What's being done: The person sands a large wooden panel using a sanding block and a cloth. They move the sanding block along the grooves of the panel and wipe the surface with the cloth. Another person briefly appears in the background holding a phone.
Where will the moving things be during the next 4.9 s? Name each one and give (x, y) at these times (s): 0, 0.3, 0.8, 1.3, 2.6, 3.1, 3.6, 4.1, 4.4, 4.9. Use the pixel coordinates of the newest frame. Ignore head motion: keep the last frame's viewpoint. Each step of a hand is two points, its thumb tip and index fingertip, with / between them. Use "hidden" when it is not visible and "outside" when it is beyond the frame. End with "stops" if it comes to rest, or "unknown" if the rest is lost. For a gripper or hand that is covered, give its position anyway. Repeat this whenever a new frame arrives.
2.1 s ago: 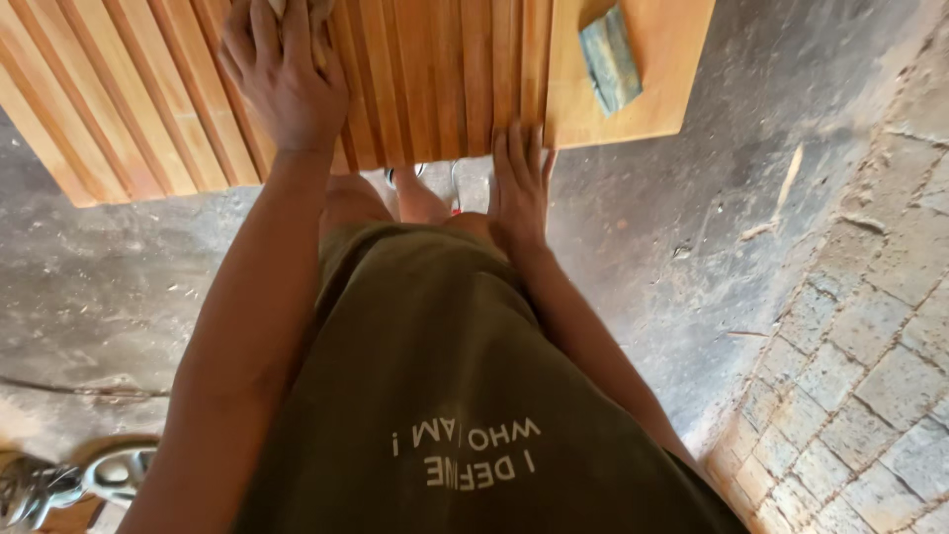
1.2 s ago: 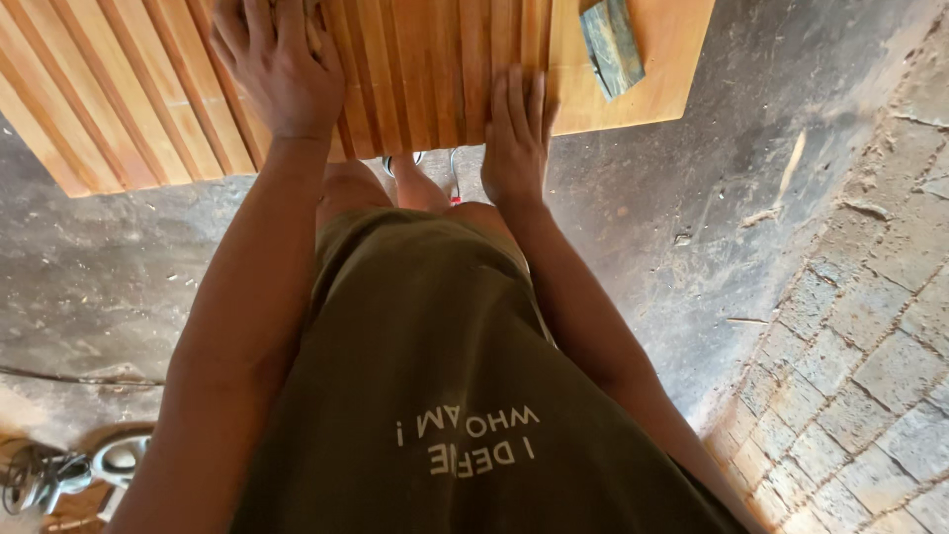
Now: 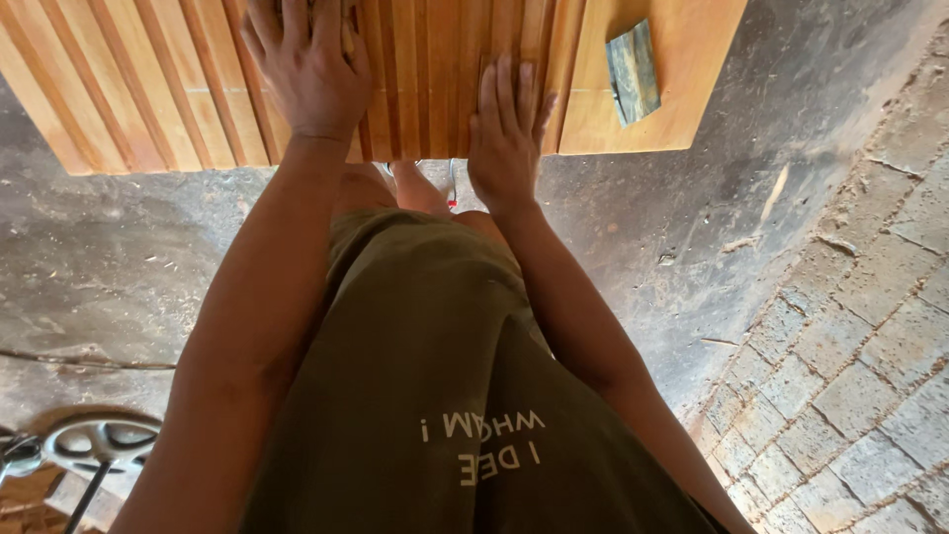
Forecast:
brown sandpaper pad: (507, 77) (513, 104) (520, 54) hidden (494, 51) hidden hidden hidden (453, 134) (421, 126)
crumpled beige cloth: (346, 21) (351, 25) outside (348, 1) outside outside outside outside outside outside
left hand: (345, 26)/outside (352, 38)/outside (354, 45)/outside (356, 40)/outside (357, 38)/outside (363, 37)/outside (369, 36)/outside (364, 32)/outside (352, 28)/outside (327, 46)/outside
right hand: (481, 143)/(493, 101) (483, 119)/(498, 66) (486, 99)/(503, 48) (486, 47)/outside (459, 78)/(469, 11) outside unknown

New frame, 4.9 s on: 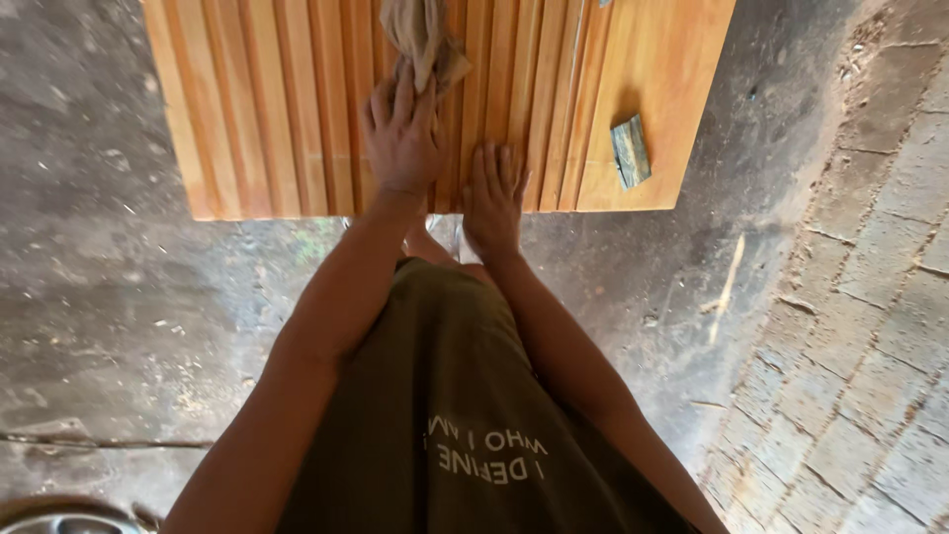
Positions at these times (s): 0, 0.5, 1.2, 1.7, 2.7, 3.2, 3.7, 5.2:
brown sandpaper pad: (494, 159) (492, 163) (519, 136) (519, 66) (512, 88) (517, 37) (525, 16) (528, 24)
crumpled beige cloth: (423, 47) (405, 91) outside (403, 10) outside outside outside outside
left hand: (438, 102)/(432, 58) (401, 150)/(401, 94) (412, 37)/outside (406, 54)/(392, 2) outside outside outside outside
right hand: (465, 174)/(479, 131) (456, 183)/(477, 134) (485, 133)/(506, 87) (496, 68)/(549, 28) (493, 56)/(539, 66) (501, 30)/(553, 28) (506, 27)/(551, 31) outside

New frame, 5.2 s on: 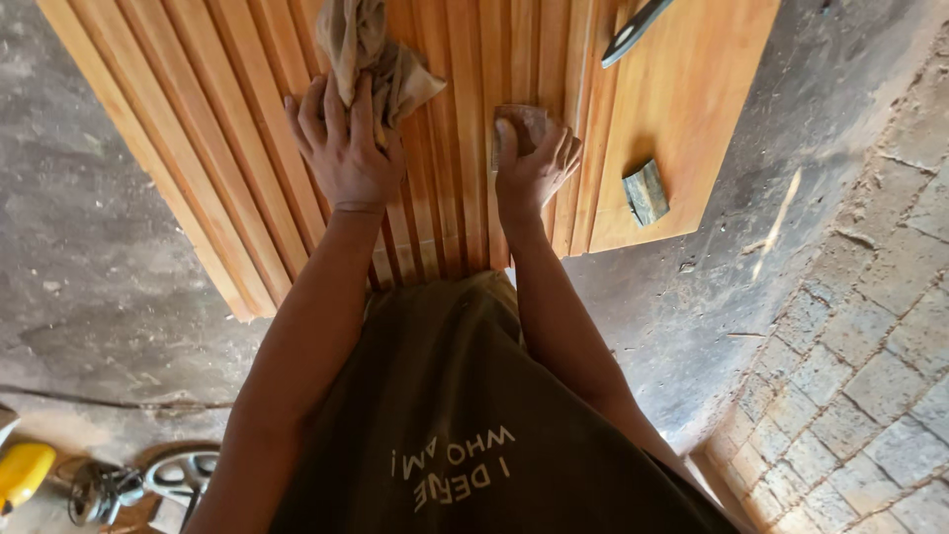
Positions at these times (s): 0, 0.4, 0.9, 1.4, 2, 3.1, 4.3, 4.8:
brown sandpaper pad: (519, 126) (515, 108) (515, 112) (514, 65) (516, 99) (520, 71) (516, 114) (515, 108)
crumpled beige cloth: (374, 67) (374, 60) (373, 63) (373, 61) (372, 62) (377, 73) (374, 88) (383, 98)
right hand: (499, 80)/(555, 69) (494, 62)/(550, 45) (493, 64)/(546, 54) (492, 53)/(548, 49) (494, 52)/(560, 41) (497, 58)/(557, 49) (494, 115)/(543, 112) (491, 113)/(533, 103)

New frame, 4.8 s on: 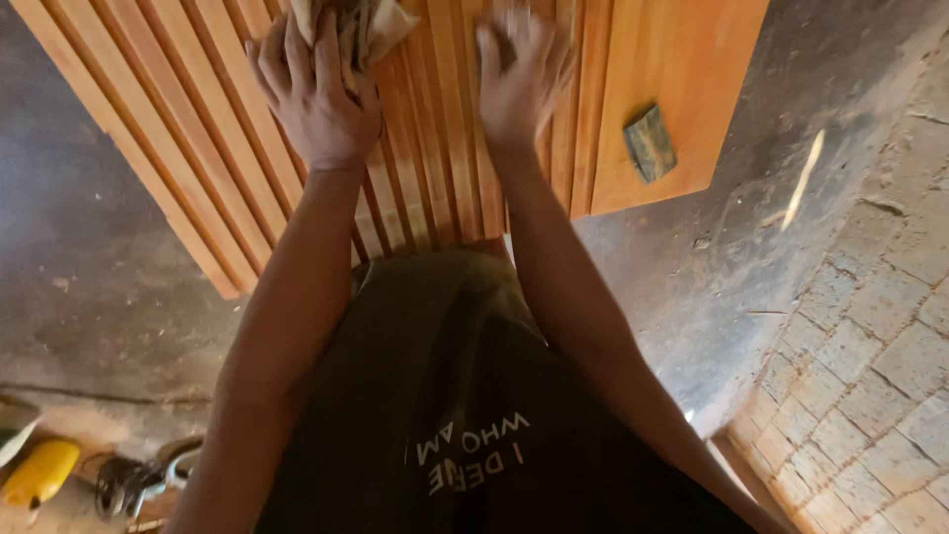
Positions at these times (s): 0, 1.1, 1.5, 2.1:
brown sandpaper pad: (506, 30) (506, 194) (499, 185) (505, 117)
right hand: (479, 37)/(526, 23) (484, 159)/(525, 144) (476, 152)/(517, 138) (485, 122)/(535, 116)

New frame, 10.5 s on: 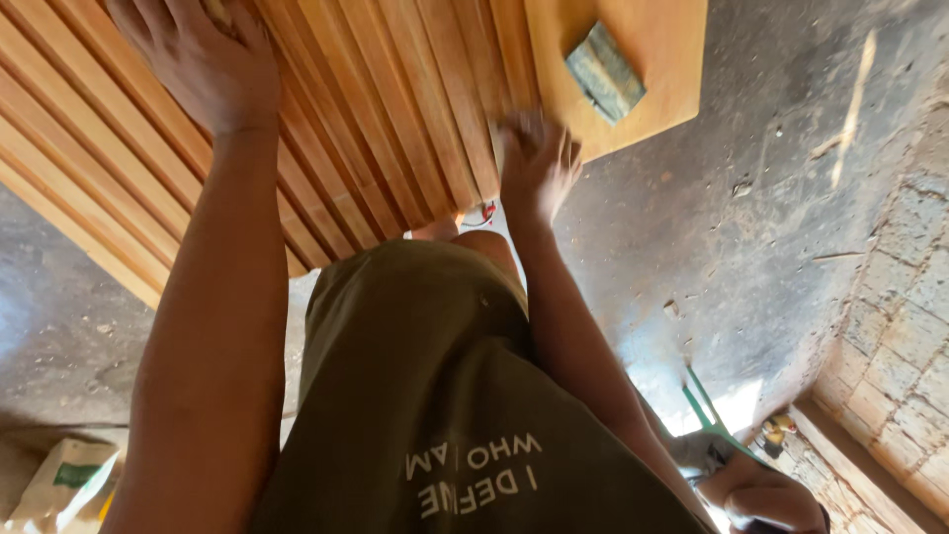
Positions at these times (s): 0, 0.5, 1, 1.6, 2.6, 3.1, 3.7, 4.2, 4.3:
brown sandpaper pad: (519, 131) (518, 136) (511, 105) (507, 41) (518, 110) (509, 100) (492, 33) (492, 46) (492, 50)
right hand: (501, 118)/(537, 99) (500, 107)/(537, 93) (496, 97)/(537, 82) (497, 66)/(541, 51) (500, 82)/(533, 62) (495, 86)/(532, 72) (484, 58)/(521, 43) (468, 9)/outside (476, 45)/(517, 28)

